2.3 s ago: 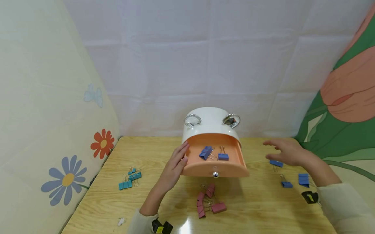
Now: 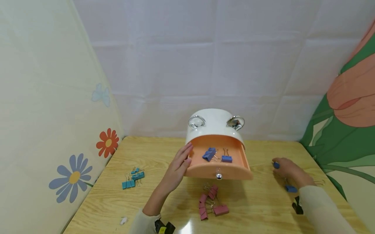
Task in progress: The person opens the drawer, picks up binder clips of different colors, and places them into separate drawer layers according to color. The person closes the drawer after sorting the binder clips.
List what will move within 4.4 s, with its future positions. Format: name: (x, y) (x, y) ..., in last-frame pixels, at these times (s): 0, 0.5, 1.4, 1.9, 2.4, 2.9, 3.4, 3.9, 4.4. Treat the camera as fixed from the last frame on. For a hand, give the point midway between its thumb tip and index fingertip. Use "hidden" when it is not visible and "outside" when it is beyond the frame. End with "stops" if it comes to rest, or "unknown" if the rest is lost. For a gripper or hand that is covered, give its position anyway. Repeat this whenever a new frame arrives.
long bunch of blue binder clips: (277, 165) (277, 165) (275, 166) (276, 162) (275, 158) (275, 153) (268, 144) (261, 139) (248, 136)
right hand: (278, 167) (280, 167) (278, 169) (279, 165) (277, 160) (274, 156) (266, 147) (259, 141) (247, 139)

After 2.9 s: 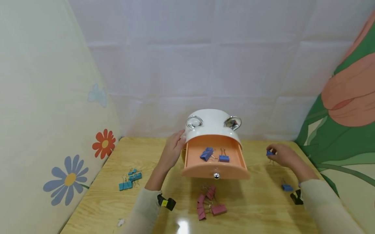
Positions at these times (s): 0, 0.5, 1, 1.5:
long bunch of blue binder clips: (271, 153) (265, 143) (259, 138) (247, 136)
left hand: (186, 135) (191, 128) stops
right hand: (271, 156) (262, 146) (255, 140) (244, 138)

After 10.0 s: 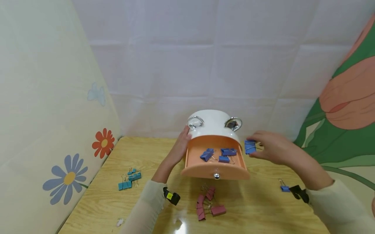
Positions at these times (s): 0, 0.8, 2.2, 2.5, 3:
square bunch of blue binder clips: (251, 147) (221, 149) (198, 154) (196, 154) (196, 157)
right hand: (250, 150) (220, 153) (198, 160) (194, 160) (194, 158)

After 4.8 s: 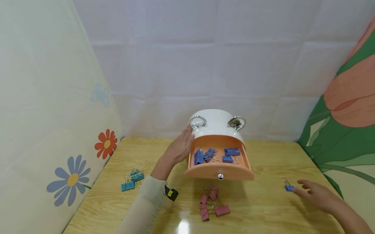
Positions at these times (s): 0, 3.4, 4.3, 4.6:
single blue binder clip: (289, 188) hidden (264, 145) (248, 142)

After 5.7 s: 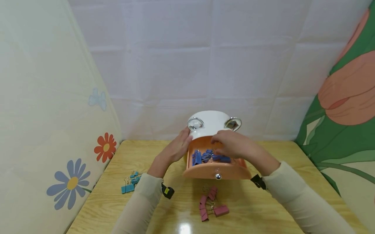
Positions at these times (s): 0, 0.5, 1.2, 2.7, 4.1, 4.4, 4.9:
orange drawer with silver knob: (217, 163) (217, 163) (217, 163) (217, 162) (216, 153) (216, 150) (215, 146)
right hand: (215, 149) (216, 147) (217, 157) (219, 178) (216, 165) (216, 162) (215, 158)

